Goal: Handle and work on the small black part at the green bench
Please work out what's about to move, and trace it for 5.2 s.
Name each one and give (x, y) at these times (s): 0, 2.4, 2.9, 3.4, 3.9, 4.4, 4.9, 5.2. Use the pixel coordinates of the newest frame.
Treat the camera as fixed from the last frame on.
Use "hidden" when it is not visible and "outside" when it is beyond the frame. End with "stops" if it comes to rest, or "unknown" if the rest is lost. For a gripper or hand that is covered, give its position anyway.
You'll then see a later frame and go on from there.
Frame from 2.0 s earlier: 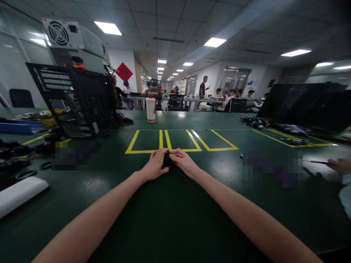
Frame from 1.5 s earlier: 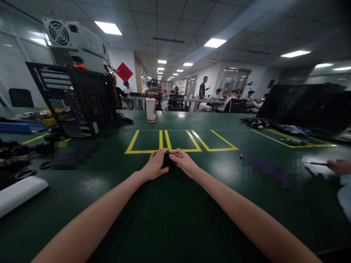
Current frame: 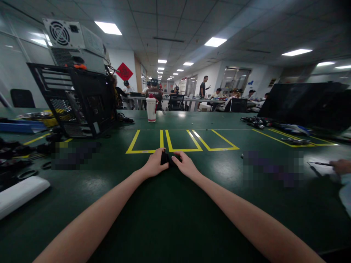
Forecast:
small black plastic part: hidden hidden hidden (101, 200) (169, 154) (170, 153) (169, 157) (169, 157)

